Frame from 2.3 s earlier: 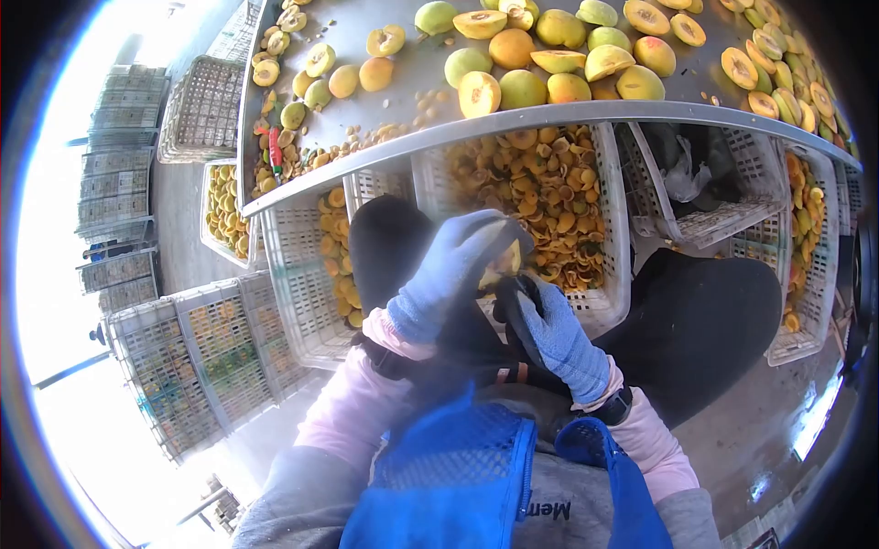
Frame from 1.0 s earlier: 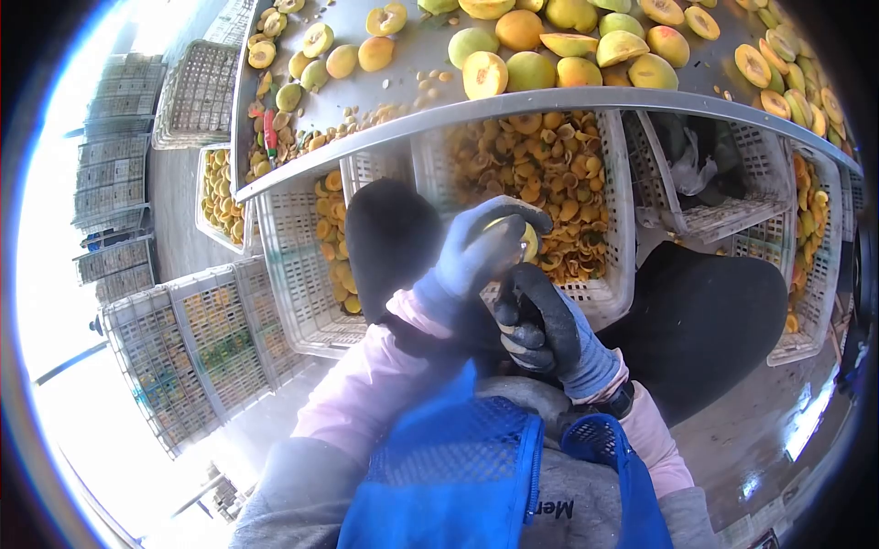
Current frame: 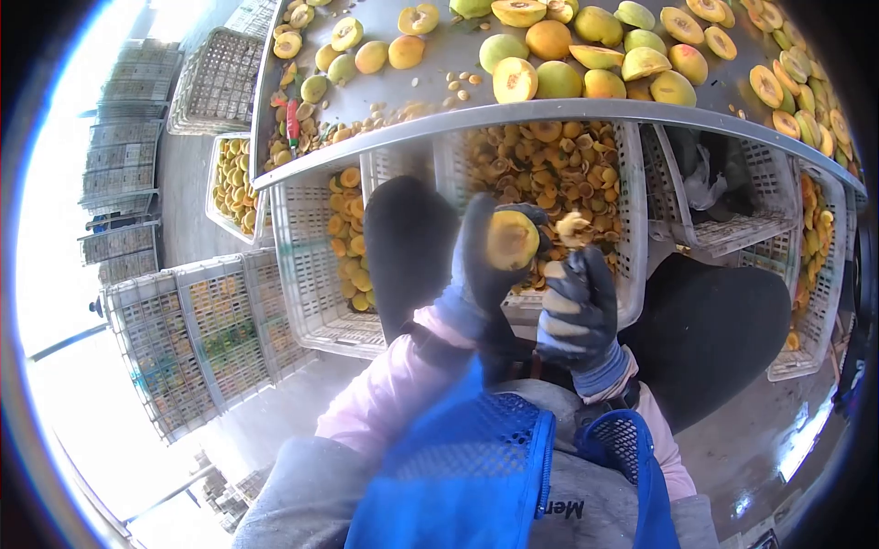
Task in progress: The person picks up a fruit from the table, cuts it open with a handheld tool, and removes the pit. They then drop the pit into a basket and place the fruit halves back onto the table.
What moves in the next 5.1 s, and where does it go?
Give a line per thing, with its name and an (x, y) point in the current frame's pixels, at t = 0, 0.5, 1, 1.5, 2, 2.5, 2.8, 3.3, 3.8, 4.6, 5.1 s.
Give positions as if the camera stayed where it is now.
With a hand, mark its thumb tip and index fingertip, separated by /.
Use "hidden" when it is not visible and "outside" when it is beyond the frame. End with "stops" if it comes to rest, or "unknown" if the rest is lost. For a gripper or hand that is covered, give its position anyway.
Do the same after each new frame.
metal pitting tool with black handle: (577, 258) (528, 263) (524, 261) (591, 228) (565, 223) (595, 199) (547, 218) (567, 243) (563, 259) (542, 217) (557, 210)
yellow-green peach half: (510, 240) (487, 238) (496, 286) (494, 240) (344, 212) hidden hidden hidden hidden hidden hidden
orange peach half: (405, 52) (405, 52) (405, 52) (405, 52) (405, 52) (418, 48) (537, 179) (566, 204) (573, 217) hidden hidden
yellow-orange peach half: (371, 56) (371, 56) (371, 56) (371, 56) (371, 56) (371, 56) (371, 56) (371, 56) (371, 56) (370, 46) (498, 136)
left hand: (537, 247)/(528, 211) (491, 234)/(491, 206) (508, 253)/(501, 228) (469, 219)/(499, 216) (340, 166)/(314, 143) (429, 60)/(417, 44) (507, 157)/(538, 143) (554, 187)/(565, 168) (575, 206)/(585, 191) (371, 49)/(361, 27) (485, 114)/(506, 93)
right hand: (588, 247)/(570, 273) (529, 272)/(535, 257) (518, 285)/(517, 256) (558, 245)/(548, 234) (549, 232)/(538, 239) (581, 203)/(563, 207) (554, 246)/(555, 222) (558, 276)/(568, 238) (570, 266)/(533, 291) (550, 221)/(524, 252) (558, 236)/(548, 235)

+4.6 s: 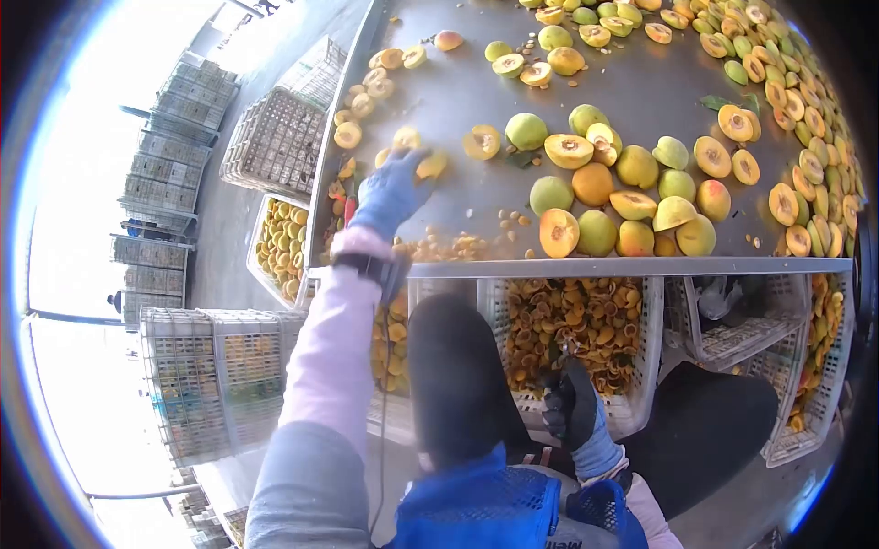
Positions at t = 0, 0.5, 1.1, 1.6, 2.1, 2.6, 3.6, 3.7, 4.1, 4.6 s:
metal pitting tool with black handle: (567, 357) (580, 354) (584, 405) (586, 420) (567, 372) (574, 356) (576, 404) stops
yellow-orange peach half: (430, 166) (543, 300) (581, 370) (584, 378) (397, 334) hidden hidden hidden hidden hidden
small green peach half: (403, 185) (403, 185) (403, 185) (403, 185) (403, 185) (400, 188) (574, 385) (576, 384) stops
left hand: (433, 178)/(424, 151) (535, 306)/(552, 266) (570, 361)/(582, 348) (584, 366)/(595, 361) (369, 293)/(363, 291) (408, 199)/(393, 174) (568, 374)/(575, 355) (571, 380)/(577, 353) (575, 364)/(578, 345) (581, 359)/(578, 348)
right hand: (573, 362)/(548, 384) (577, 378)/(570, 372) (572, 420)/(584, 394) (608, 406)/(585, 434) (578, 371)/(553, 396) (581, 354)/(559, 378) (567, 424)/(579, 393) (564, 426)/(578, 394) (564, 419)/(577, 390) (562, 416)/(567, 392)

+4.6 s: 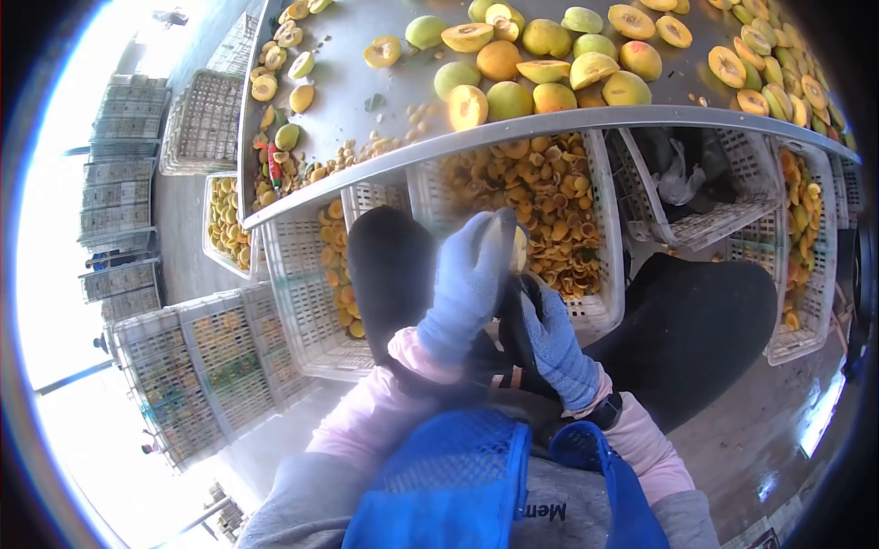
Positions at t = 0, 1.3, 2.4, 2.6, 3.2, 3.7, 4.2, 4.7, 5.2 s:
metal pitting tool with black handle: (521, 285) (510, 298) hidden hidden (540, 189) outside (505, 33) (528, 204) (516, 276)
yellow peach half: (467, 107) (467, 107) (467, 107) (467, 107) (467, 107) (447, 117) (428, 127) (482, 207) (497, 238)
pale green peach half: (426, 32) (426, 32) (426, 32) (426, 32) (426, 32) (408, 52) (391, 74) stops
round orange peach half: (499, 60) (499, 60) (499, 60) (499, 60) hidden hidden (466, 72) stops
left hand: (508, 223)/(509, 220) (515, 235)/(534, 249) (399, 223)/(369, 186) (458, 182)/(439, 132) (447, 33)/(424, 2) (473, 40)/(469, 15) (441, 93)/(427, 55) (445, 191)/(467, 178) (462, 229)/(482, 215)
right hand: (511, 304)/(513, 278) (519, 286)/(489, 322) (404, 327)/(401, 313) (417, 400)/(394, 326) (531, 182)/(522, 185) outside (498, 51)/(498, 22) (499, 236)/(504, 210) (506, 295)/(523, 271)

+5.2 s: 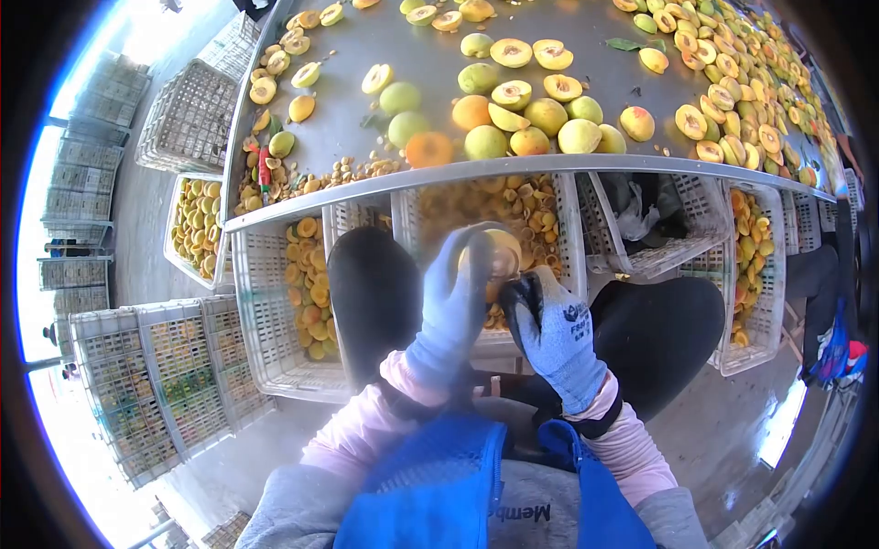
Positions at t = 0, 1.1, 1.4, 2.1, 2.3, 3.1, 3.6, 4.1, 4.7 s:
metal pitting tool with black handle: (519, 285) (532, 297) (526, 304) (499, 316) (547, 286) (578, 197) (532, 176) (560, 208) (505, 226)
yellow peach half: (494, 257) (517, 259) (521, 264) (501, 281) (475, 272) hidden hidden hidden hidden
green peach half: (409, 129) (409, 129) (409, 129) (409, 129) (409, 129) (409, 129) (409, 129) (434, 153) (479, 198)
left hand: (476, 244)/(487, 235) (524, 245)/(520, 247) (532, 246)/(521, 253) (495, 253)/(504, 267) (471, 261)/(465, 250) (447, 311)/(435, 279) (585, 410)/(567, 396) (432, 124)/(403, 109) (459, 167)/(482, 161)
right hand: (510, 302)/(524, 282) (519, 314)/(517, 297) (516, 317)/(512, 297) (513, 301)/(493, 326) (561, 276)/(529, 299) (561, 197)/(545, 202) (522, 183)/(539, 159) (547, 222)/(543, 216) (512, 251)/(513, 222)

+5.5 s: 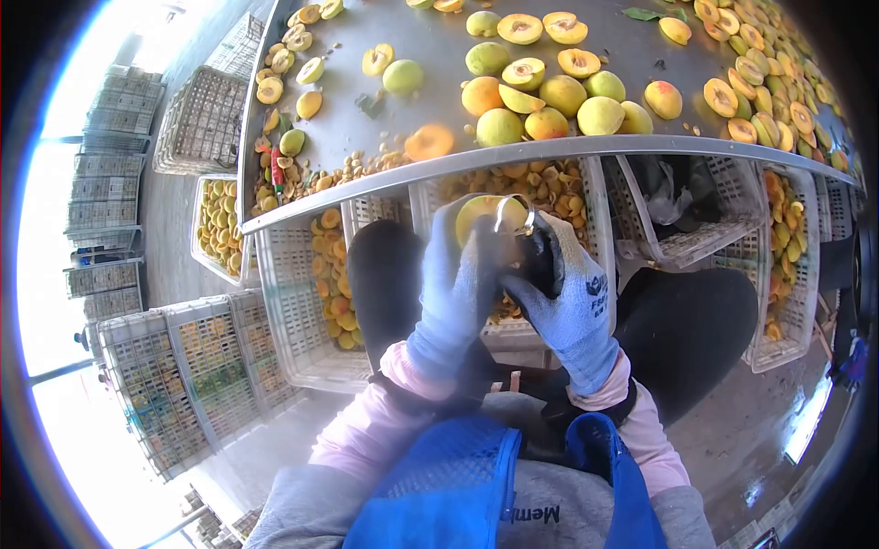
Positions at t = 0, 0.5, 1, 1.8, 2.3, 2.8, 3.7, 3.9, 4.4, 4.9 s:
metal pitting tool with black handle: (532, 240) (547, 242) (540, 239) (516, 285) (511, 295) (506, 298) (511, 307) (506, 304) (518, 285) (509, 266)
green peach half: (490, 224) (490, 252) (502, 257) (493, 258) (494, 273) (495, 257) (497, 260) (508, 273) (341, 276) hidden
left hand: (485, 226)/(481, 205) (482, 250)/(473, 222) (502, 261)/(492, 229) (488, 255)/(473, 233) (493, 255)/(497, 248) (508, 244)/(517, 242) (514, 254)/(514, 243) (508, 255)/(523, 262) (341, 261)/(331, 239) (448, 140)/(428, 118)
right hand: (504, 272)/(532, 220) (526, 274)/(528, 254) (522, 276)/(533, 258) (512, 311)/(519, 280) (510, 319)/(513, 286) (517, 293)/(496, 320) (520, 286)/(506, 318) (518, 288)/(513, 321) (528, 274)/(509, 302) (519, 263)/(497, 299)

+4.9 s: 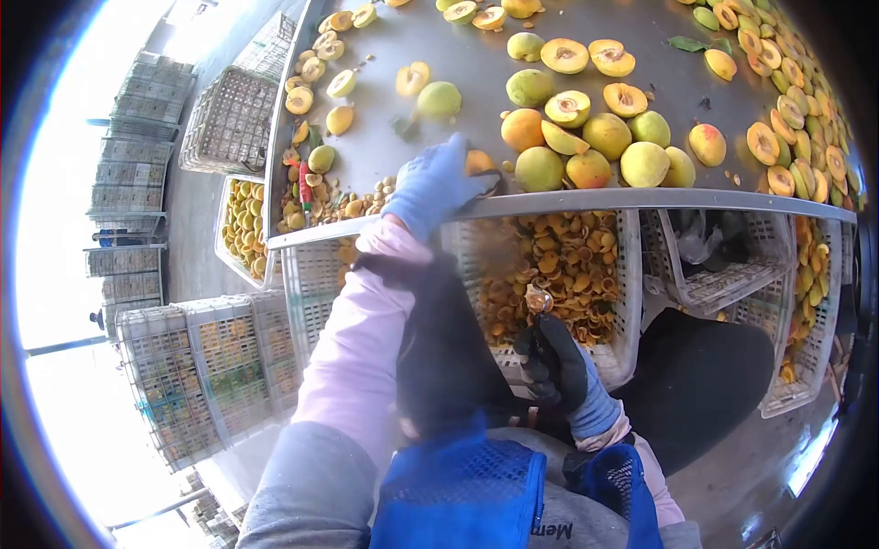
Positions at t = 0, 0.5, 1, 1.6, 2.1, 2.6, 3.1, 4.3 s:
metal pitting tool with black handle: (538, 318) (571, 290) (532, 337) (555, 333) (559, 299) (580, 282) (552, 314) (562, 366)
deep orange peach half: (475, 165) (516, 279) (529, 312) (482, 319) hidden hidden hidden hidden
pale green peach half: (439, 100) (439, 100) (439, 100) (439, 100) (439, 100) (489, 178) (546, 284) (567, 316)
small yellow peach half with pit: (412, 78) (412, 78) (412, 78) (412, 78) (412, 78) (409, 53) stops
left hand: (485, 177)/(466, 150) (509, 283)/(511, 244) (507, 297)/(525, 281) (451, 297)/(487, 286) (418, 134)/(392, 120) (476, 160)/(486, 142) (544, 296)/(541, 249) (584, 315)/(587, 302)
right hand: (548, 317)/(523, 350) (573, 300)/(546, 311) (519, 364)/(533, 329) (568, 319)/(553, 339) (567, 297)/(540, 324) (581, 293)/(554, 312) (548, 347)/(557, 314) (575, 349)/(549, 388)

